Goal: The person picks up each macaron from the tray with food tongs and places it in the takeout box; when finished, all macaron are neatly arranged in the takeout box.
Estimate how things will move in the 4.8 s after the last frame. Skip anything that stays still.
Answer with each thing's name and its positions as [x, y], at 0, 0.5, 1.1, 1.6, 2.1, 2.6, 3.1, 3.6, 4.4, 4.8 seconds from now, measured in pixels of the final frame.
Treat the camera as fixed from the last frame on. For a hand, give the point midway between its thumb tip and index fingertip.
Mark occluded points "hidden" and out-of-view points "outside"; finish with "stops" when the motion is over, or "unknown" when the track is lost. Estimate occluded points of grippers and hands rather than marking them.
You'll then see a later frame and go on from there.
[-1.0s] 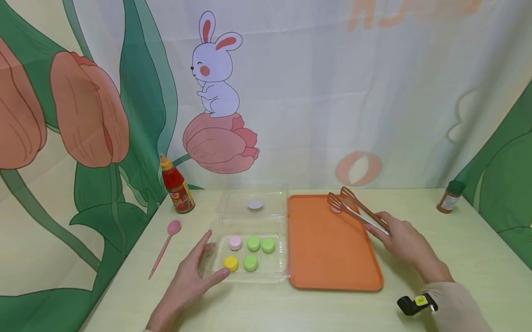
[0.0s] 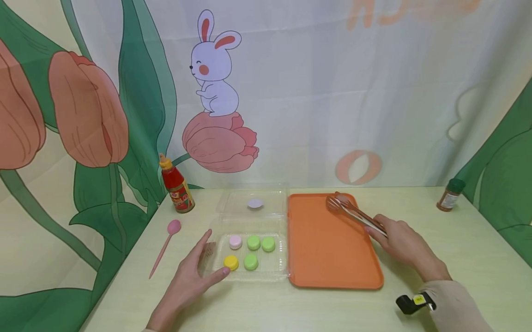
metal food tongs: [357, 214] [330, 211] [302, 244] [293, 256] [290, 257] [293, 250] [323, 195] [398, 181] [405, 207] [402, 219]
pink macaron: [337, 202] [304, 199] [272, 239] [268, 257] [268, 261] stops
right hand: [360, 224] [339, 224] [317, 250] [309, 255] [305, 256] [306, 251] [328, 209] [392, 189] [400, 212] [397, 219]

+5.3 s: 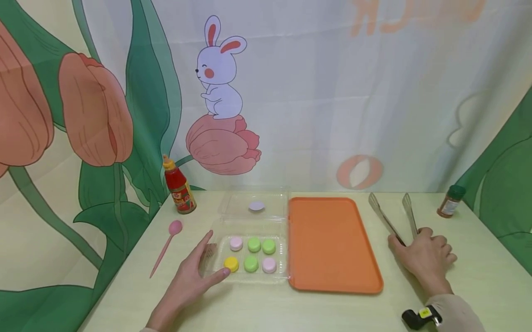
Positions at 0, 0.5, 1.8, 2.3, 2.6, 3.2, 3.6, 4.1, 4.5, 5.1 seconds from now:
clear plastic takeout box with hinged lid: [253, 239] [253, 239] [252, 238] [250, 229] [249, 235] [246, 248] stops
left hand: [225, 241] [218, 221] [222, 210] [220, 209] [217, 212] [217, 217] [217, 216] [217, 217] [216, 216] [208, 245]
right hand: [396, 229] [369, 201] [287, 212] [286, 209] [290, 211] [291, 218] [295, 217] [287, 250] [285, 253] [284, 253]

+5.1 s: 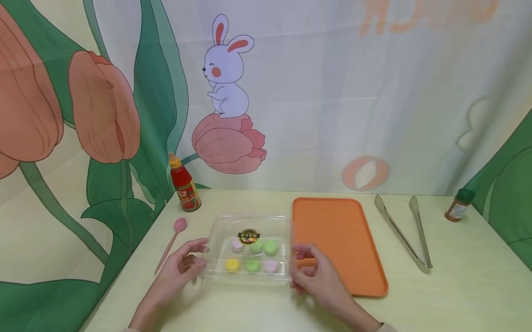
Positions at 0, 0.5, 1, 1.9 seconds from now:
right hand: [288, 253] [286, 253] [288, 256] [295, 245]

